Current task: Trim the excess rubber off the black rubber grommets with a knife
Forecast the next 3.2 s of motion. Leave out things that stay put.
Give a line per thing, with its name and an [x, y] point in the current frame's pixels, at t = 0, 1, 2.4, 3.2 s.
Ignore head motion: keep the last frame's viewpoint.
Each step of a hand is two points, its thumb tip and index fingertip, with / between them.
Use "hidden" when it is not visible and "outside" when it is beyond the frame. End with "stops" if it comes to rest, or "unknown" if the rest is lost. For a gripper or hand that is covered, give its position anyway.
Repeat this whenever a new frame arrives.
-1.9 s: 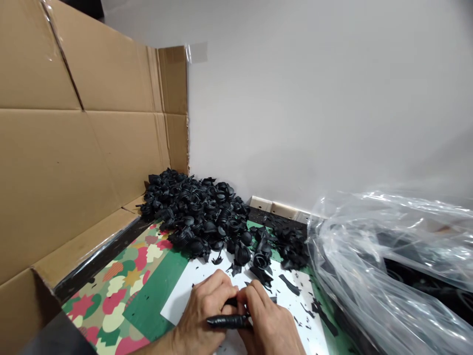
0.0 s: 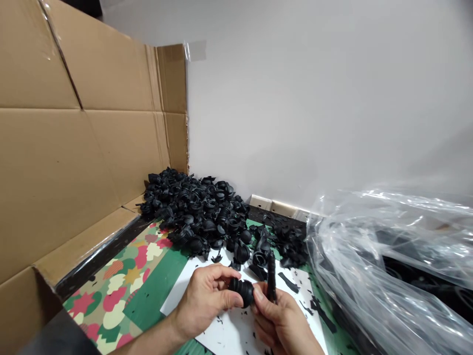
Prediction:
black-handled trimming knife: [271, 277] [269, 276] [286, 271] [302, 288]
black ribbed rubber grommet: [242, 291] [242, 291] [232, 288] [236, 293]
left hand: [246, 301]/[242, 281] [243, 295]/[241, 284] [233, 284]/[236, 288] [232, 284]/[239, 296]
right hand: [253, 283]/[257, 303] [252, 283]/[254, 302] [270, 276]/[263, 282] [265, 284]/[266, 285]

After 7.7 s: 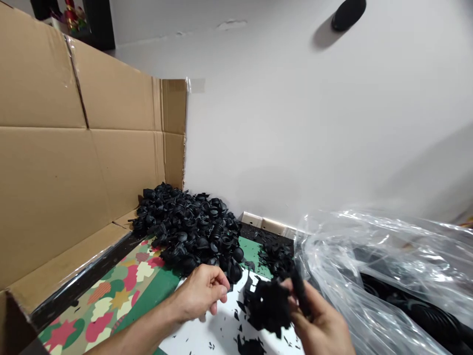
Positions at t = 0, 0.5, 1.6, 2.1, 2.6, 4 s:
black-handled trimming knife: hidden [290, 265] [280, 255] [243, 232] [243, 238] [254, 331]
bunch of black rubber pieces: hidden [263, 287] [258, 267] [229, 247] [232, 256] hidden
black ribbed rubber grommet: hidden hidden [215, 261] [210, 212] [234, 290] [190, 324]
left hand: [224, 292]/[227, 291] [246, 328]/[249, 280] [210, 254]/[214, 254] [215, 204]/[216, 208] [225, 280]/[228, 280] [190, 260]/[206, 258]

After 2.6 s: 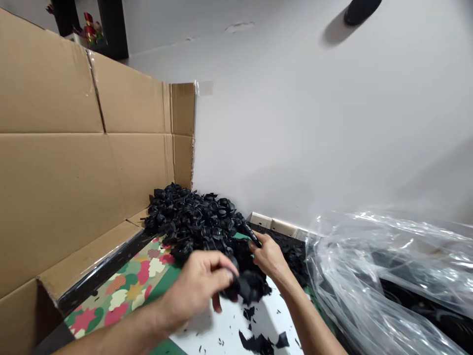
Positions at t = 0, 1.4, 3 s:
black-handled trimming knife: [252, 237] [263, 329] hidden
black ribbed rubber grommet: [242, 286] [199, 317] [199, 317]
black ribbed rubber grommet: hidden [214, 275] [224, 291]
left hand: [233, 276]/[237, 277] [200, 256]/[214, 255] [209, 273]/[227, 269]
right hand: [251, 241]/[249, 232] [264, 327]/[248, 305] unknown

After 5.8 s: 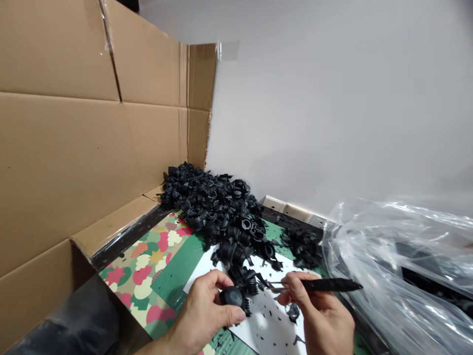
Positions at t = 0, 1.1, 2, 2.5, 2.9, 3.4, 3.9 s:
black-handled trimming knife: [318, 285] [315, 290] [296, 299] [289, 296] [283, 300] [298, 301] [291, 329]
black ribbed rubber grommet: [235, 299] [241, 313] [219, 300] [225, 307] [225, 303] [236, 300] [235, 295]
left hand: [240, 316]/[232, 293] [251, 336]/[242, 309] [202, 311]/[214, 292] [228, 328]/[231, 302] [236, 329]/[229, 298] [240, 323]/[234, 313] [245, 310]/[237, 299]
right hand: [288, 274]/[288, 282] [283, 279]/[283, 284] [273, 290]/[268, 291] [267, 291]/[263, 294] [257, 296]/[256, 298] [264, 289]/[263, 294] [258, 307]/[254, 308]

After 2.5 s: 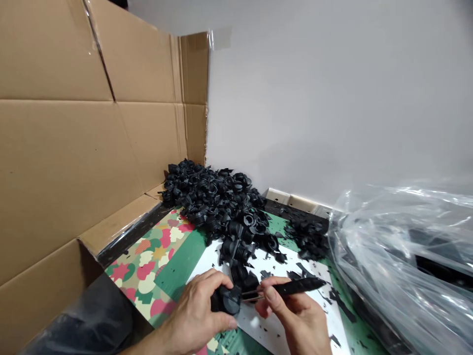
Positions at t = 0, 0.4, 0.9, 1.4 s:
black-handled trimming knife: [290, 288] [284, 292] [298, 293] [291, 321]
black ribbed rubber grommet: [226, 300] [226, 296] [237, 293] [236, 288]
left hand: [229, 321]/[232, 295] [237, 322]/[230, 291] [241, 315]/[235, 305] [246, 302]/[237, 292]
right hand: [266, 284]/[264, 287] [256, 289]/[256, 291] [264, 282]/[263, 286] [257, 300]/[253, 301]

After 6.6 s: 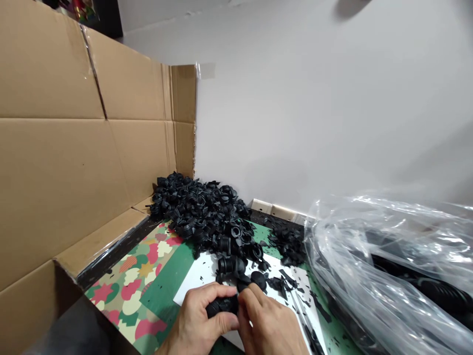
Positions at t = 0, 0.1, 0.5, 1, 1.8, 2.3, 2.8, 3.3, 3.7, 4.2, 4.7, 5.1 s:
black ribbed rubber grommet: [222, 307] [225, 308] [224, 294] [234, 296] [236, 293] [218, 270] [220, 279] [231, 285] [234, 289] [245, 294] [230, 296] [234, 287]
left hand: [234, 316]/[237, 295] [236, 313]/[234, 295] [226, 276]/[230, 273] [239, 291]/[238, 272] [236, 304]/[240, 291] [214, 262]/[207, 264] [210, 258]/[207, 263] [240, 298]/[221, 282] [234, 298]/[232, 295] [251, 300]/[244, 312] [236, 306]/[234, 321] [233, 291]/[233, 299]
right hand: [252, 301]/[244, 312] [258, 295]/[252, 306] [244, 294]/[241, 289] [246, 293]/[243, 294] [251, 282]/[249, 303] [290, 273]/[284, 281] [261, 278]/[258, 282] [235, 289]/[232, 281] [239, 290]/[237, 295] [251, 281]/[254, 299] [292, 268]/[291, 283] [247, 287]/[241, 289]

